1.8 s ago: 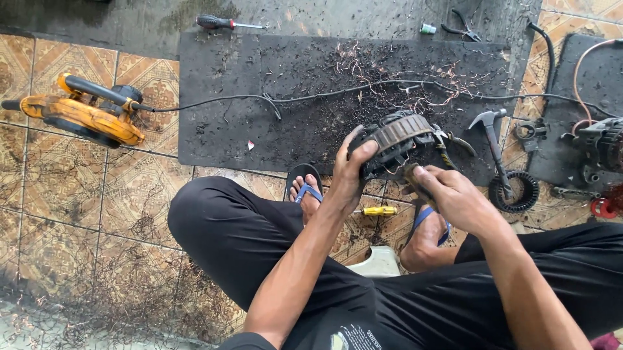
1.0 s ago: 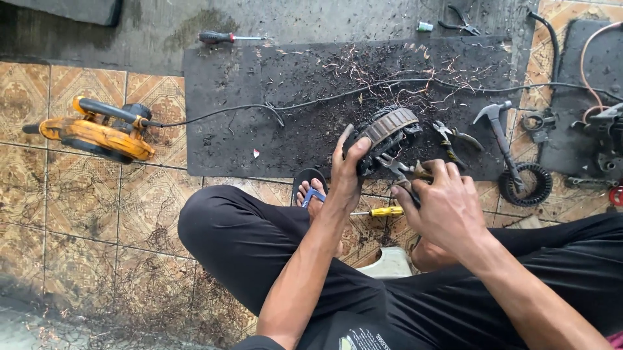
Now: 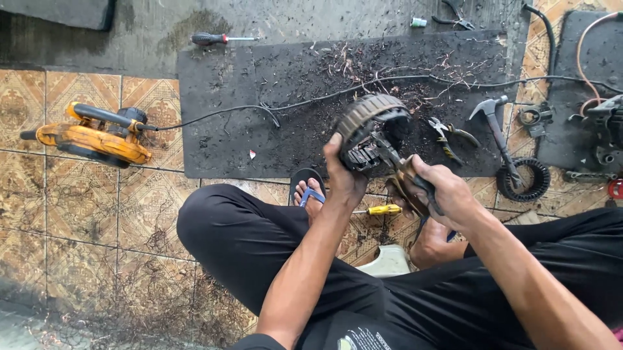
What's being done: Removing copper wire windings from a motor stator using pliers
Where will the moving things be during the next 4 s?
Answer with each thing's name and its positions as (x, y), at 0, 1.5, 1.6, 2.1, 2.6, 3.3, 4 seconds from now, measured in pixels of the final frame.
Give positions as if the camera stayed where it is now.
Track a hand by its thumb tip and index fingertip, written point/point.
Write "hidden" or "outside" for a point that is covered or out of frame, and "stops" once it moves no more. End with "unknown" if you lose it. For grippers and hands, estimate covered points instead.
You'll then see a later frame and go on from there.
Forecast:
ring-shaped metal motor stator: (372, 131) (360, 118) (371, 123) (366, 125) (371, 123) (377, 129) (379, 123)
large combination pliers with black and yellow handles: (404, 175) (400, 173) (399, 171) (386, 178) (385, 181) (393, 177) (392, 171)
left hand: (331, 128)/(353, 118) (312, 119)/(340, 107) (335, 115)/(356, 107) (324, 122)/(346, 112) (322, 129)/(350, 117) (332, 138)/(359, 127) (332, 138)/(362, 115)
right hand: (414, 155)/(423, 191) (410, 152)/(419, 194) (412, 150)/(416, 189) (392, 191)/(401, 210) (402, 159)/(406, 190) (398, 182)/(401, 204) (404, 145)/(412, 179)

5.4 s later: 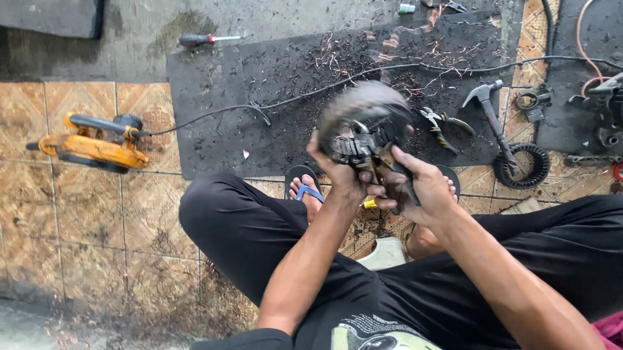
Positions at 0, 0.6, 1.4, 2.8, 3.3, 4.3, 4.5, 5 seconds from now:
ring-shaped metal motor stator: (363, 122) (350, 125) (409, 160) (425, 158) (407, 148) (395, 158) (392, 158) (366, 141)
large combination pliers with black and yellow handles: (386, 165) (434, 159) (488, 119) (512, 123) (480, 122) (417, 131) (414, 132) (459, 147)
left hand: (306, 133)/(350, 123) (307, 134)/(349, 105) (338, 119)/(406, 120) (336, 141)/(329, 137) (337, 122)/(336, 118) (366, 147)/(385, 151) (364, 147)/(379, 152) (327, 138)/(347, 133)
right hand: (395, 143)/(395, 167) (436, 189)/(433, 189) (432, 155)/(466, 167) (459, 167)/(475, 138) (432, 157)/(449, 142) (418, 174)/(426, 141) (416, 176)/(425, 143) (488, 149)/(478, 179)

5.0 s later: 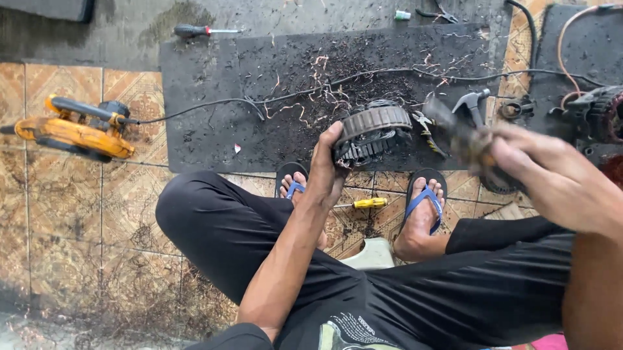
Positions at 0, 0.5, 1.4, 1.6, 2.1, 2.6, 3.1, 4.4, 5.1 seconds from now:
ring-shaped metal motor stator: (373, 134) (380, 132) (379, 122) (362, 118) (375, 118) (364, 121) (356, 117) (341, 114) (346, 112)
large combination pliers with black and yellow handles: (467, 143) (400, 167) (384, 161) (375, 160) (382, 156) (389, 152) (389, 158) (381, 178) (363, 178)
left hand: (334, 129)/(353, 126) (348, 126)/(355, 103) (343, 117)/(354, 111) (326, 105)/(343, 106) (353, 118)/(358, 125) (333, 114)/(348, 118) (315, 112)/(338, 108) (292, 130)/(313, 114) (293, 130)/(321, 111)
right hand: (498, 145)/(485, 176) (409, 140)/(419, 164) (388, 144)/(378, 174) (380, 163)/(377, 186) (388, 138)/(385, 153) (394, 163)/(406, 179) (392, 157)/(403, 190) (390, 180)/(405, 209) (364, 193)/(379, 203)

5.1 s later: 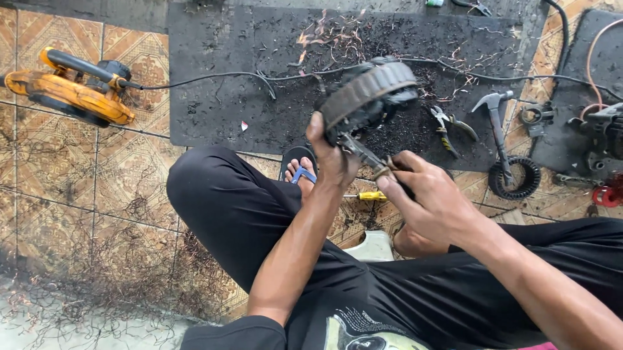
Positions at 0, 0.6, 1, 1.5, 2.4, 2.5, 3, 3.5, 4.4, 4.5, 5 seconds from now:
ring-shaped metal motor stator: (368, 97) (360, 101) (363, 101) (362, 97) (363, 98) (377, 102) (379, 108) (391, 112) (371, 102) (372, 104) (382, 107)
large combination pliers with black and yellow handles: (381, 170) (404, 160) (396, 156) (399, 155) (393, 152) (398, 155) (406, 155) (401, 157) (416, 136) (415, 139) (419, 150)
left hand: (309, 111)/(340, 93) (311, 124)/(334, 99) (306, 112)/(335, 96) (299, 109)/(329, 92) (310, 110)/(339, 94) (324, 113)/(348, 96) (326, 117)/(356, 105) (350, 121)/(369, 109) (311, 94)/(364, 87) (318, 96)/(357, 94) (335, 105)/(358, 103)
right hand: (382, 186)/(393, 197) (395, 180)/(411, 178) (401, 168)/(407, 193) (413, 139)/(415, 171) (413, 137)/(418, 167) (415, 133)/(412, 159) (412, 168)/(419, 195) (408, 159)/(407, 188) (436, 109)/(432, 156) (438, 115)/(436, 158) (418, 146)/(426, 183)

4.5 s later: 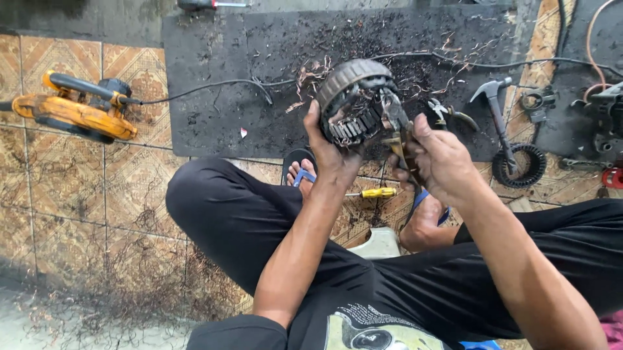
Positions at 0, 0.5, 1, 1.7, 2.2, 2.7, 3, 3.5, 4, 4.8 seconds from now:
ring-shaped metal motor stator: (357, 101) (367, 104) (372, 113) (363, 112) (365, 111) (373, 120) (387, 136) (364, 125) (426, 161) (475, 130)
large combination pliers with black and yellow handles: (400, 133) (405, 144) (399, 151) (417, 170) (378, 181) (402, 159) (406, 162) (430, 181) (536, 119) (570, 87)
left hand: (302, 97)/(342, 92) (320, 105)/(344, 101) (329, 109)/(350, 100) (321, 120)/(342, 109) (326, 119)/(345, 108) (336, 121)/(357, 112) (359, 133)/(377, 131) (316, 122)/(357, 108) (416, 173)/(393, 116) (376, 103)/(382, 107)
right hand: (420, 108)/(421, 151) (403, 140)/(414, 177) (423, 127)/(424, 158) (429, 178)/(411, 187) (394, 192)/(389, 193) (416, 161)/(396, 171) (424, 142)/(415, 165) (466, 183)/(428, 184) (479, 181)/(505, 141) (510, 144)/(534, 114)

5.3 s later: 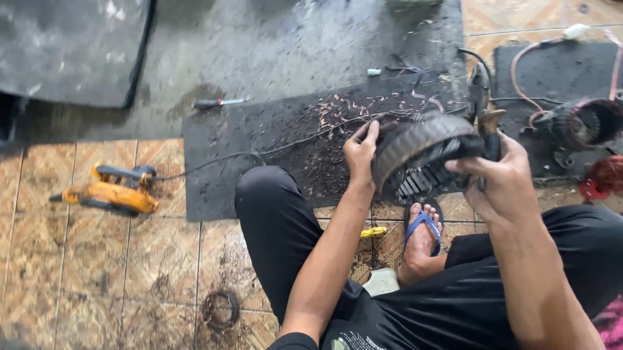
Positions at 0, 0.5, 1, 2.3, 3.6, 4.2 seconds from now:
ring-shaped metal motor stator: (428, 157) (530, 122) (484, 141) (413, 148) (392, 159) (399, 167)
large combination pliers with black and yellow handles: (486, 117) (590, 146) (576, 105) (479, 115) (476, 128) (488, 141)
left hand: (375, 126)/(381, 120) (368, 140)/(374, 124) (369, 110)/(375, 111) (398, 99)/(382, 111) (339, 162)/(379, 141) (349, 190)/(376, 157)
right hand: (460, 165)/(464, 137) (549, 154)/(571, 126) (523, 154)/(550, 124) (427, 160)/(458, 145) (432, 189)/(467, 163) (433, 205)/(473, 179)

